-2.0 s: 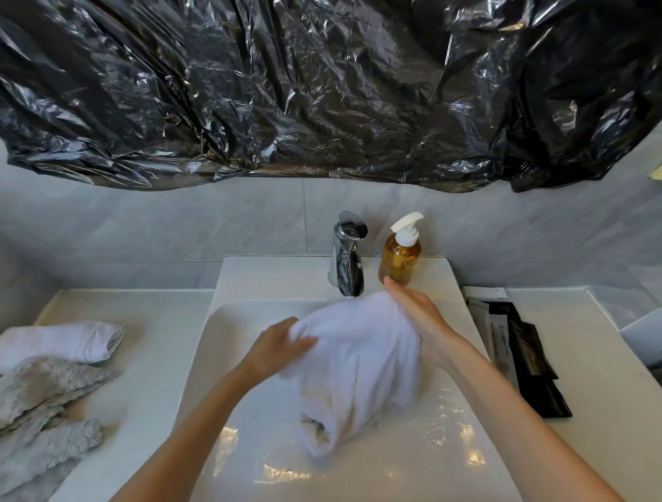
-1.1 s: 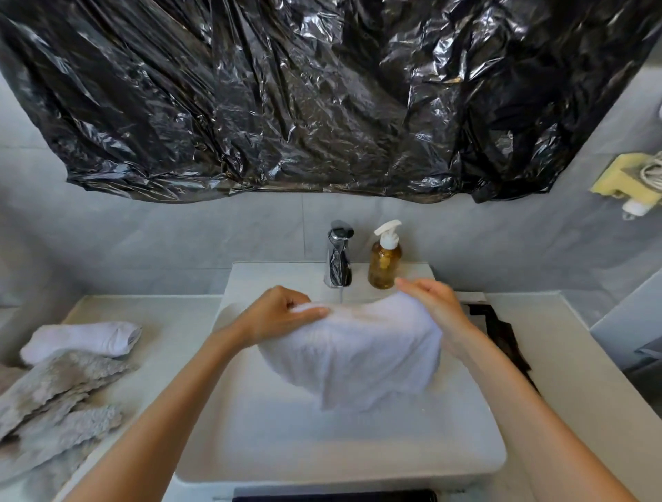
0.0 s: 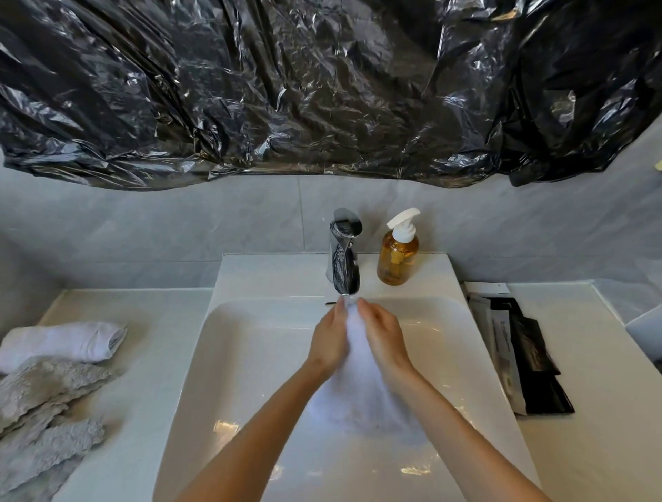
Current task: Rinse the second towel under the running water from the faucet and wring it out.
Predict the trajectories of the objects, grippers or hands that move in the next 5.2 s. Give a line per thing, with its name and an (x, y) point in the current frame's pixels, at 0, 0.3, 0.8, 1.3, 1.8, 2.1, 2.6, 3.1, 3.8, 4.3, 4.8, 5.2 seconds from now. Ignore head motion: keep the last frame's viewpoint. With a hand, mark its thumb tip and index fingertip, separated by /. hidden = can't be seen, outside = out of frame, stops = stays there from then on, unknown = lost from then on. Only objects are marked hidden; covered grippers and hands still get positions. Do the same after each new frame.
wet white towel: (357, 383) (353, 392) (359, 368) (356, 370) (349, 393) (352, 389) (368, 359) (352, 379) (362, 384) (353, 372) (339, 356) (334, 378)
left hand: (343, 296)/(361, 308) (350, 297)/(353, 323) (349, 325)/(318, 341) (327, 307)/(322, 327) (340, 301)/(344, 319) (331, 304)/(336, 322) (335, 314)/(339, 321) (294, 317)/(294, 306) (347, 299)/(354, 328) (328, 290)/(327, 318) (300, 287)/(307, 297) (302, 301)/(321, 314)
right hand: (357, 303)/(352, 323) (362, 295)/(361, 323) (363, 283)/(374, 299) (366, 305)/(369, 299) (351, 299)/(351, 330) (348, 298)/(345, 321) (370, 277)/(374, 303) (350, 346)/(360, 330) (355, 299)/(362, 322) (347, 287)/(340, 306) (354, 310)/(365, 318) (330, 293)/(344, 301)

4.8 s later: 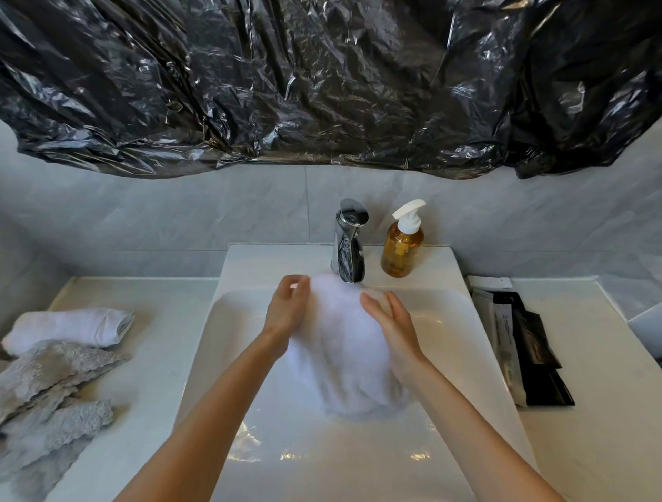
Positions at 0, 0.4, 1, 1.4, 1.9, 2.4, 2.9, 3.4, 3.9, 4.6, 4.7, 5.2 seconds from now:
wet white towel: (343, 344) (338, 365) (358, 356) (359, 372) (353, 371) (366, 351) (361, 350) (341, 356) (354, 366) (350, 368) (352, 364) (378, 352)
left hand: (305, 276)/(312, 286) (307, 290)/(326, 304) (352, 332)/(334, 305) (341, 343)/(329, 336) (328, 406)/(335, 337) (324, 316)/(336, 321) (307, 294)/(317, 315) (316, 282)/(332, 302) (350, 287)/(349, 306) (338, 306)/(351, 320) (337, 303)/(351, 320) (348, 353)/(347, 336)
right hand: (358, 299)/(369, 307) (335, 282)/(349, 291) (364, 281)/(372, 301) (367, 316)/(388, 325) (367, 391)/(374, 365) (390, 322)/(376, 308) (383, 314)/(380, 307) (362, 299)/(358, 312) (356, 290)/(356, 301) (350, 285)/(356, 301) (354, 287)/(355, 303) (386, 286)/(373, 303)

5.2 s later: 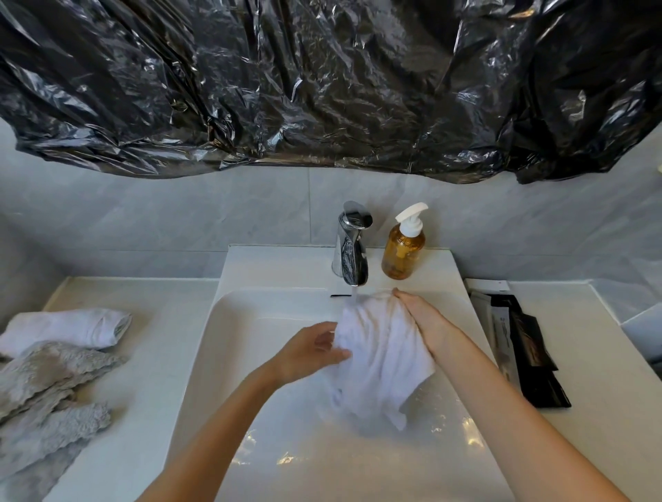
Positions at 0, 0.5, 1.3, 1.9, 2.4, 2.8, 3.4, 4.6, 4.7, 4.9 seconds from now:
wet white towel: (380, 354) (360, 372) (339, 379) (340, 335) (330, 403) (327, 380) (323, 385) (338, 385) stops
left hand: (350, 355)/(349, 338) (350, 334)/(352, 331) (320, 314)/(313, 300) (254, 235)/(272, 231) (343, 398)/(335, 331) (336, 341)/(337, 323) (342, 329)/(356, 309) (343, 286)/(342, 303) (345, 285)/(343, 287) (338, 288)/(347, 290)
right hand: (388, 289)/(374, 305) (368, 357)/(378, 310) (418, 317)/(391, 312) (465, 226)/(453, 237) (417, 345)/(405, 339) (412, 313)/(402, 303) (334, 364)/(339, 328) (360, 292)/(349, 306) (366, 280)/(358, 296) (352, 290)/(355, 292)

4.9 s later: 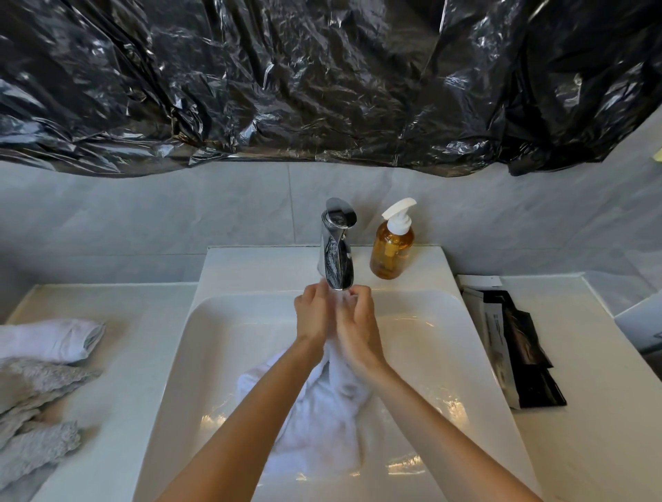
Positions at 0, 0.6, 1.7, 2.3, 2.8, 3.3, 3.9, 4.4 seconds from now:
wet white towel: (326, 398) (319, 393) (315, 404) (314, 406) (316, 401) (323, 370) (319, 389) (322, 389)
left hand: (323, 291)/(333, 293) (322, 278)/(318, 303) (315, 294)/(321, 312) (313, 313)/(322, 322) (326, 302)/(332, 321) (322, 324)/(310, 322) (331, 360)/(324, 317) (313, 324)/(323, 305)
right hand: (337, 293)/(341, 295) (341, 285)/(331, 302) (335, 293)/(329, 300) (317, 285)/(328, 284) (353, 286)/(347, 290) (403, 266)/(400, 268) (352, 336)/(357, 312) (360, 372)/(357, 305)

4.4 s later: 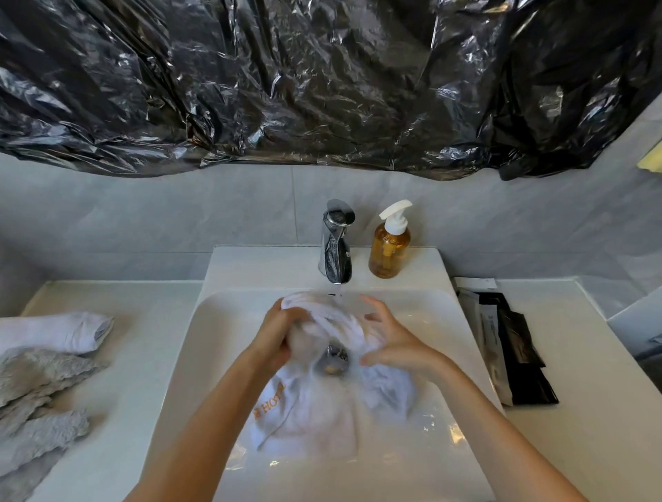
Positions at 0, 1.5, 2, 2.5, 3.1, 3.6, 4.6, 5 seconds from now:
wet white towel: (321, 378) (362, 371) (359, 378) (365, 374) (354, 367) (375, 392) (357, 338) (348, 343)
left hand: (312, 316)/(322, 299) (346, 277)/(345, 287) (333, 292)/(335, 296) (337, 277)/(339, 287) (338, 296)/(339, 304) (343, 292)/(355, 306) (317, 287)/(300, 292) (306, 293)/(319, 323)
right hand: (357, 363)/(355, 301) (333, 353)/(334, 331) (338, 336)/(357, 316) (338, 359)/(336, 349) (347, 343)/(353, 324) (358, 370)/(355, 364) (359, 343)/(365, 312) (346, 290)/(343, 300)

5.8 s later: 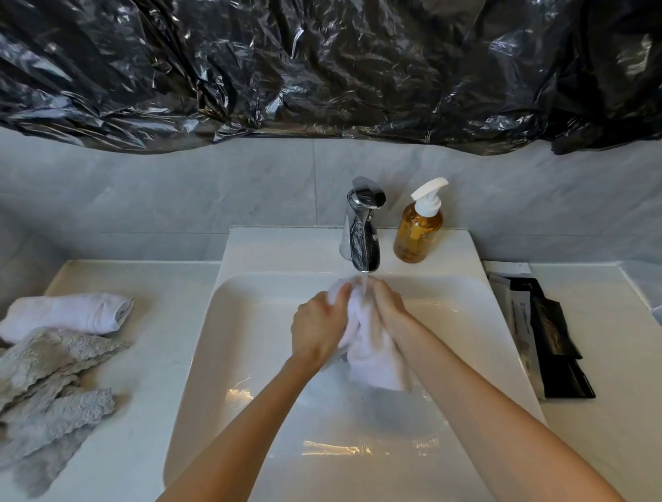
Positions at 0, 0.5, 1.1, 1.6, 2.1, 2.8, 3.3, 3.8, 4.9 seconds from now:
wet white towel: (367, 336) (360, 340) (352, 326) (369, 327) (372, 336) (356, 324) (377, 326) (379, 315) (371, 324)
left hand: (347, 282)/(337, 311) (351, 300)/(359, 292) (348, 298)/(360, 296) (349, 292)/(360, 292) (341, 289)/(343, 311) (351, 276)/(348, 291) (360, 305)/(357, 291) (351, 292)/(357, 287) (339, 262)/(352, 286)
right hand: (358, 282)/(351, 293) (347, 291)/(350, 293) (375, 272)/(368, 287) (383, 266)/(377, 284) (371, 295)/(370, 325) unknown

